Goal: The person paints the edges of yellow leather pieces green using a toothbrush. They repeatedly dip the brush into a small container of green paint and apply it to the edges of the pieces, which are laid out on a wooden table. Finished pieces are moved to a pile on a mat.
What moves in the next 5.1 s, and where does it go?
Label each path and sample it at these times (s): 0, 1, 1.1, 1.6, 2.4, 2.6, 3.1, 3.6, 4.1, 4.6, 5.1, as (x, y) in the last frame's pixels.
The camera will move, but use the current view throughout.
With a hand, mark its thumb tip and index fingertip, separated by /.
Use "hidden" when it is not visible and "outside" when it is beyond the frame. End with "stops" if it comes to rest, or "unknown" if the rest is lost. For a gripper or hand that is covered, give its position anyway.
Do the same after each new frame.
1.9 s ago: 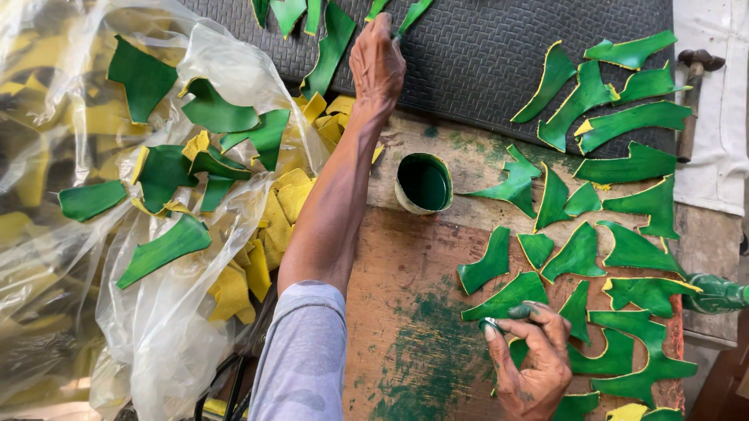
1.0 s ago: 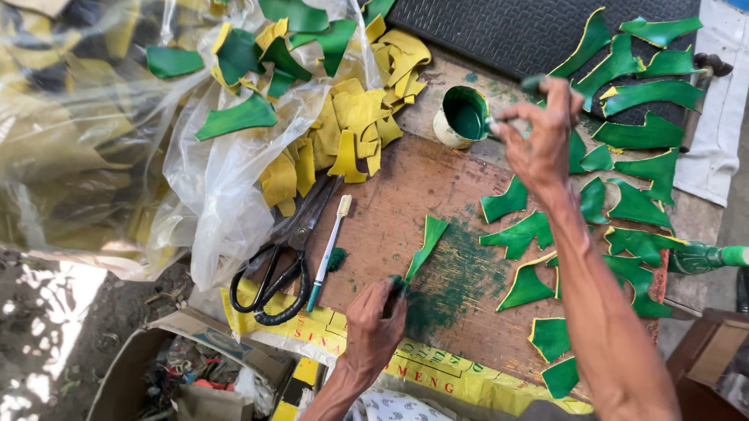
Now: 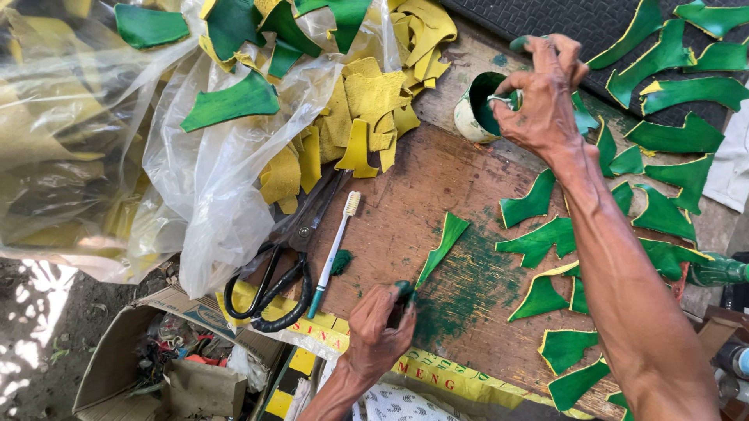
narrow tapered green leather piece: (445, 242) (437, 251) (434, 261) (429, 268) (429, 262) (425, 274) (418, 288) (420, 288) (416, 294) (440, 268) (444, 264)
small paint-stained sponge applicator: (503, 102) (459, 247) (441, 276) (409, 292) (409, 284) (463, 251) (425, 293) (441, 264) (432, 264) (408, 305) (406, 302)
left hand: (409, 304)/(404, 284) (403, 302)/(395, 285) (397, 308)/(390, 291) (395, 307)/(385, 294) (394, 308)/(383, 297) (386, 321)/(386, 297) (375, 340)/(384, 320) (375, 339)/(384, 320) (373, 336)/(384, 317) (397, 312)/(386, 300) (397, 315)/(386, 299)
right hand: (497, 107)/(505, 106) (461, 254)/(465, 243) (443, 278)/(447, 270) (410, 294)/(415, 287) (419, 276)/(427, 278) (462, 255)/(471, 253) (424, 298)/(432, 292) (433, 271)/(445, 272) (436, 265)/(446, 264) (412, 309)/(417, 304) (414, 297)/(423, 296)

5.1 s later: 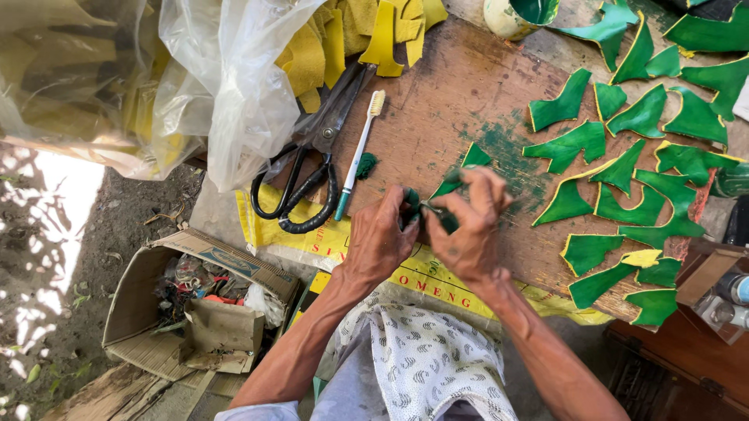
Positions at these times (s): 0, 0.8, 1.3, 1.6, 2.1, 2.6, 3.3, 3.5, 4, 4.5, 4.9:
narrow tapered green leather piece: (467, 164) (447, 187) (445, 195) (447, 197) (446, 191) (451, 190) (435, 202) (451, 193) (466, 192) (478, 190) (576, 171)
small paint-stained sponge applicator: (426, 208) (426, 213) (476, 163) (483, 155) (446, 196) (490, 161) (447, 182) (468, 181) (496, 152) (524, 171) (561, 216)
left hand: (417, 220)/(407, 202) (397, 241)/(404, 223) (396, 244)/(403, 227) (397, 243)/(403, 230) (396, 243)/(403, 226) (401, 235)/(399, 212) (403, 232)/(400, 214) (401, 233)/(403, 210) (405, 232)/(405, 210) (410, 233)/(411, 211) (513, 163)/(526, 134)
right hand: (434, 203)/(444, 201) (430, 215)/(440, 209) (468, 169)/(480, 169) (473, 161)/(485, 160) (456, 195)/(466, 194) (485, 167)/(497, 165) (445, 190)/(456, 187) (472, 180)/(483, 180) (478, 167)/(489, 168) (528, 174)/(538, 172) (565, 219)/(567, 216)

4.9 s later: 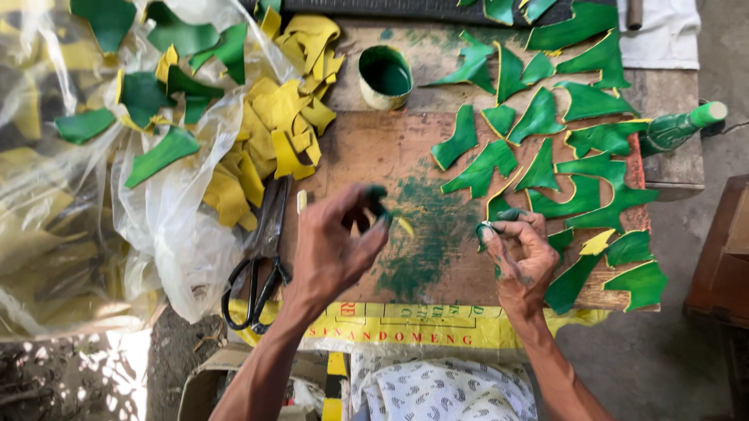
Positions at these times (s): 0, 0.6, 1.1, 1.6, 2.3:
narrow tapered green leather piece: (398, 222) (447, 109) (443, 112) (433, 110) (425, 117)
small paint-stained sponge applicator: (483, 232) (496, 214) (472, 200) (463, 199) (422, 208)
left hand: (383, 220)/(383, 192) (414, 153)/(411, 136) (413, 154)/(410, 139) (402, 157)/(406, 141) (141, 200)/(95, 180)
right hand: (486, 234)/(490, 229) (499, 220)/(503, 213) (473, 203)/(478, 199) (469, 203)/(473, 197) (425, 211)/(429, 202)

